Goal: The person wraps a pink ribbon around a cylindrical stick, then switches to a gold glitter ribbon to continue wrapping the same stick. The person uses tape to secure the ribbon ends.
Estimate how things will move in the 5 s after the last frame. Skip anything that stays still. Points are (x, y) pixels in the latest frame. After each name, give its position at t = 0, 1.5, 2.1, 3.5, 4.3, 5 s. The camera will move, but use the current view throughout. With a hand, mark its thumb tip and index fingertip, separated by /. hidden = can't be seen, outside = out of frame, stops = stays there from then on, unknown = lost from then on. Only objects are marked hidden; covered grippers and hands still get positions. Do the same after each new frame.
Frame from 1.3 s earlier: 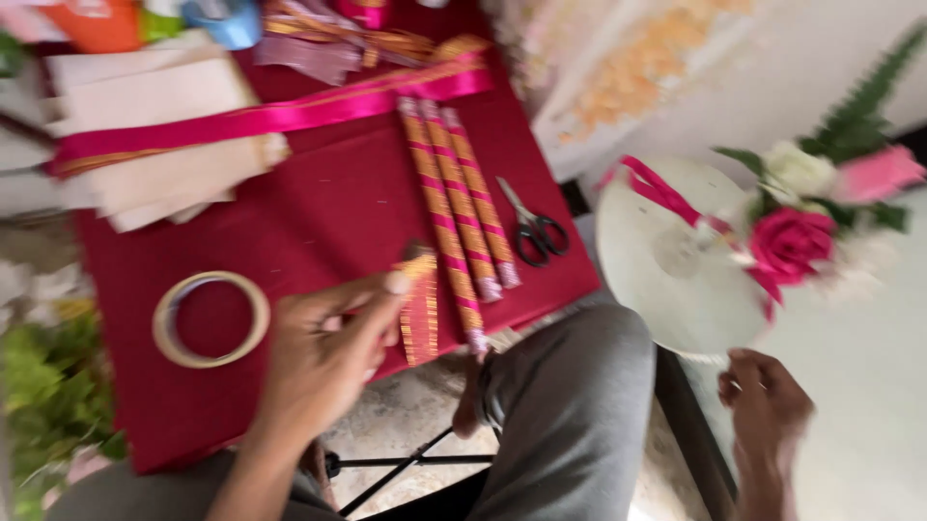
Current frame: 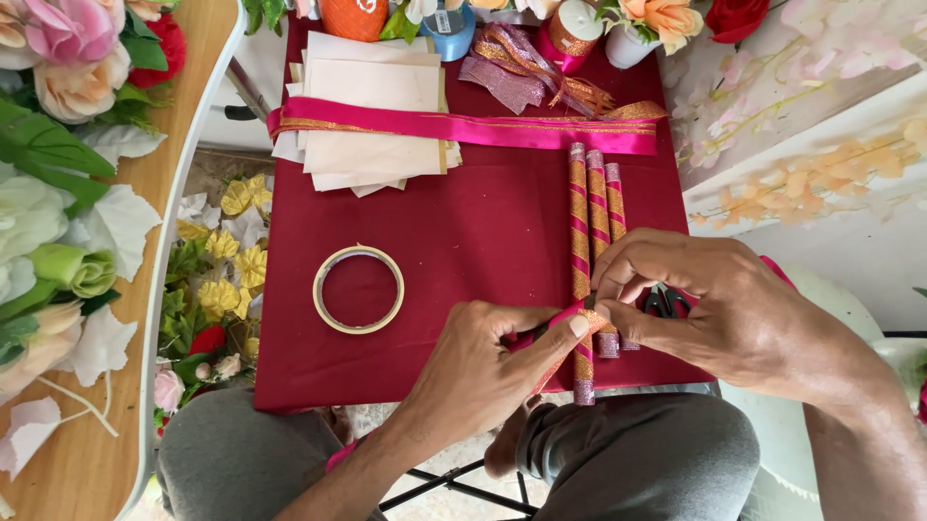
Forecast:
pink ribbon-wrapped stick: (519, 344) (522, 341) (457, 379) (484, 374) (510, 369) (502, 360)
gold glitter ribbon: (568, 347) (568, 347) (546, 317) (565, 319) (574, 313) (567, 307)
left hand: (590, 323)/(591, 365) (585, 322)/(585, 360) (521, 256)/(505, 317) (528, 257)/(523, 324) (541, 261)/(529, 349) (524, 246)/(513, 330)
right hand: (600, 318)/(602, 319) (594, 315)/(575, 309) (535, 285)/(522, 290) (539, 292)/(525, 297) (556, 281)/(559, 276) (554, 282)/(562, 303)

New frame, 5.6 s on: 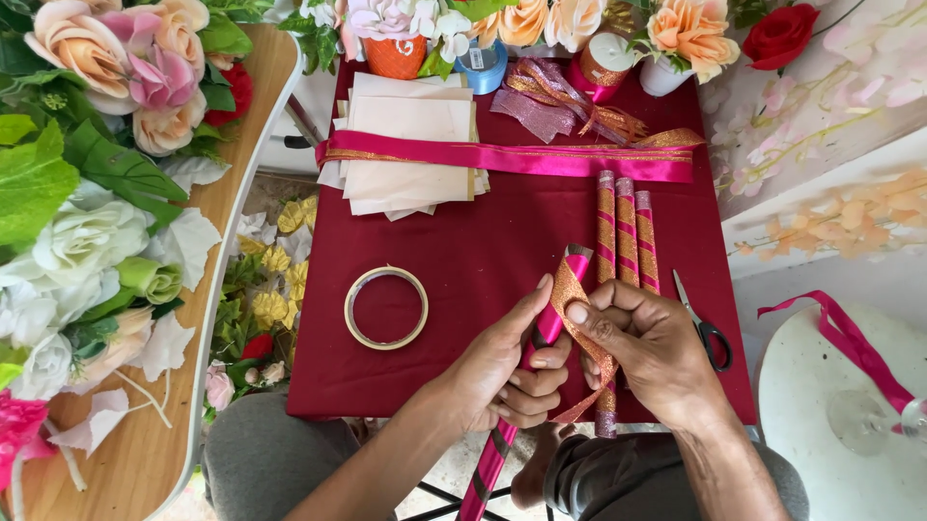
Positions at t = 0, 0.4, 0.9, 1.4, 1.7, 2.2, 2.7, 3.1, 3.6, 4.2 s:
pink ribbon-wrapped stick: (521, 388) (524, 388) (525, 390) (534, 386) (529, 380) (524, 375) (524, 378) (525, 381) (531, 381) (536, 369)
left hand: (547, 274)/(534, 361) (551, 284)/(530, 366) (556, 285)/(534, 372) (564, 293)/(546, 375) (549, 286)/(537, 364) (541, 273)/(531, 358) (546, 278)/(530, 361) (546, 287)/(524, 367) (554, 280)/(548, 379) (563, 292)/(536, 367)
right hand: (572, 313)/(584, 334) (573, 320)/(586, 339) (574, 325)/(565, 340) (578, 315)/(572, 328) (574, 316)/(573, 328) (573, 316)/(579, 338) (571, 318)/(576, 336) (568, 325)/(565, 312) (577, 327)/(563, 331) (579, 317)/(567, 300)

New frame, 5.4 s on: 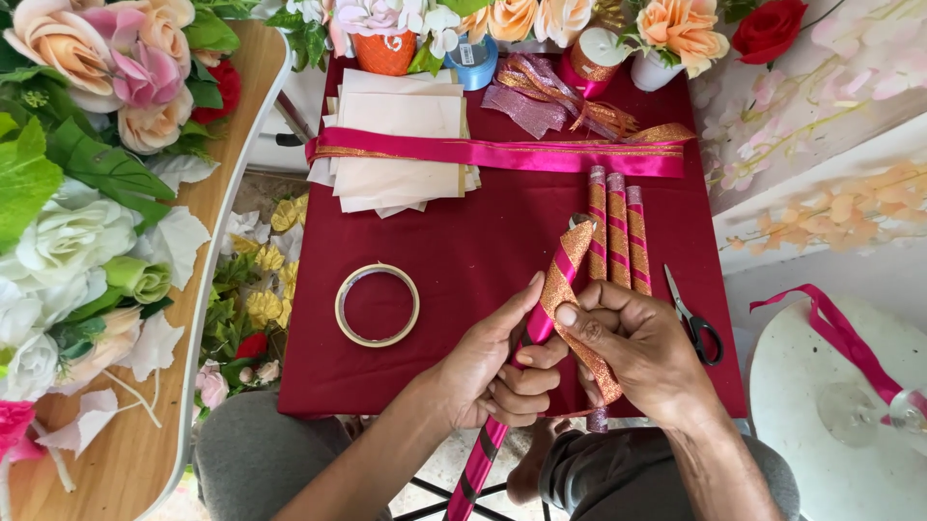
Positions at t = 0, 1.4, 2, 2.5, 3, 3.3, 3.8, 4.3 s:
pink ribbon-wrapped stick: (521, 365) (517, 351) (521, 358) (522, 361) (539, 344) (527, 338) (529, 345) (534, 346)
left hand: (537, 273)/(520, 358) (529, 266)/(517, 344) (534, 270)/(520, 351) (535, 280)/(516, 359) (552, 287)/(538, 364) (531, 273)/(521, 352) (537, 269)/(527, 348) (538, 269)/(533, 351)
right hand: (562, 317)/(572, 335) (560, 315)/(558, 325) (560, 316)/(563, 333) (559, 326)/(541, 319) (564, 312)/(550, 303) (559, 317)/(554, 324) (559, 312)/(562, 334) (564, 317)/(546, 310)

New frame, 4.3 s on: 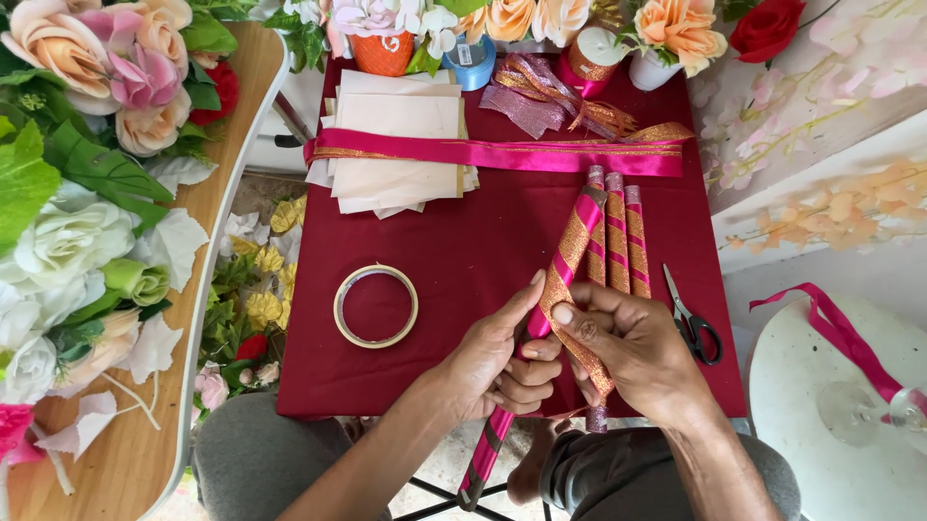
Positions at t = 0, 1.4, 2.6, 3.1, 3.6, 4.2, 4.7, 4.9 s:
pink ribbon-wrapped stick: (532, 344) (534, 330) (550, 328) (538, 316) (540, 324) (542, 332) (550, 313) (541, 307)
left hand: (535, 267)/(530, 349) (536, 268)/(528, 349) (552, 284)/(529, 366) (534, 264)/(525, 350) (533, 273)/(522, 356) (541, 276)/(526, 367) (552, 290)/(539, 367) (541, 278)/(531, 359)
right hand: (561, 315)/(544, 309) (571, 312)/(569, 329) (566, 313)/(553, 305) (569, 314)/(570, 337) (568, 315)/(569, 337) (562, 323)/(546, 330) stops

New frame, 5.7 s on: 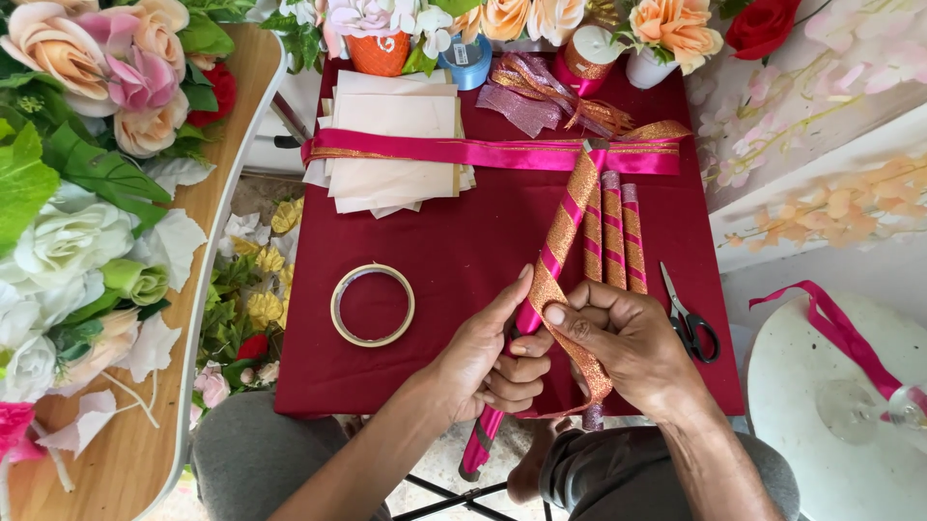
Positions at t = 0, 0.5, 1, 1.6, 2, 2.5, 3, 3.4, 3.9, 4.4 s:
pink ribbon-wrapped stick: (533, 310) (537, 318) (550, 298) (537, 294) (543, 300) (553, 298) (558, 285) (543, 273) (551, 280) (558, 286)
left hand: (522, 264)/(517, 345) (531, 272)/(518, 356) (548, 289)/(536, 363) (524, 264)/(518, 345) (529, 269)/(518, 350) (531, 269)/(541, 368) (549, 289)/(530, 362) (530, 263)/(519, 342) (532, 268)/(522, 350) (537, 274)/(516, 358)
right hand: (557, 315)/(558, 335) (549, 321)/(536, 325) (553, 303)/(539, 315) (562, 313)/(560, 337) (559, 315)/(554, 327) (555, 317)/(543, 327) (556, 308)/(546, 316) (557, 308)/(556, 329) (561, 311)/(562, 334) (559, 325)/(541, 322)

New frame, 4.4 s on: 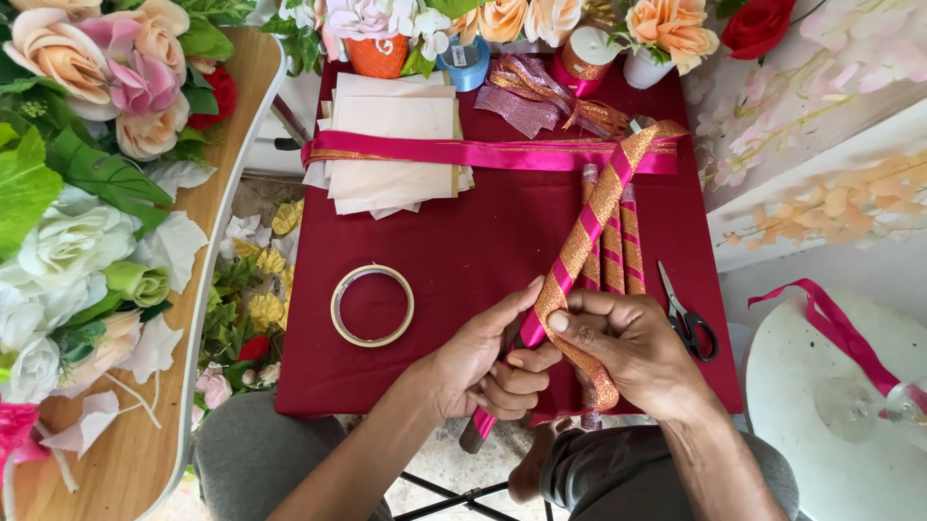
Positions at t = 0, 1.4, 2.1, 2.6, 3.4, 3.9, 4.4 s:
pink ribbon-wrapped stick: (556, 285) (561, 269) (565, 260) (557, 246) (578, 245) (566, 226) (563, 233)
gold glitter ribbon: (552, 295) (551, 291) (559, 277) (548, 281) (556, 284) (549, 272) (548, 276)
left hand: (535, 273)/(516, 357) (532, 273)/(519, 351) (543, 286)/(537, 358) (528, 265)/(520, 344) (533, 269)/(543, 362) (531, 272)/(526, 353) (527, 265)/(522, 344)
right hand: (558, 324)/(540, 321) (555, 315)/(548, 311) (564, 305)/(553, 318) (559, 309)/(560, 331) (555, 314)/(543, 314) (556, 314)/(546, 317) (554, 309)/(553, 328)

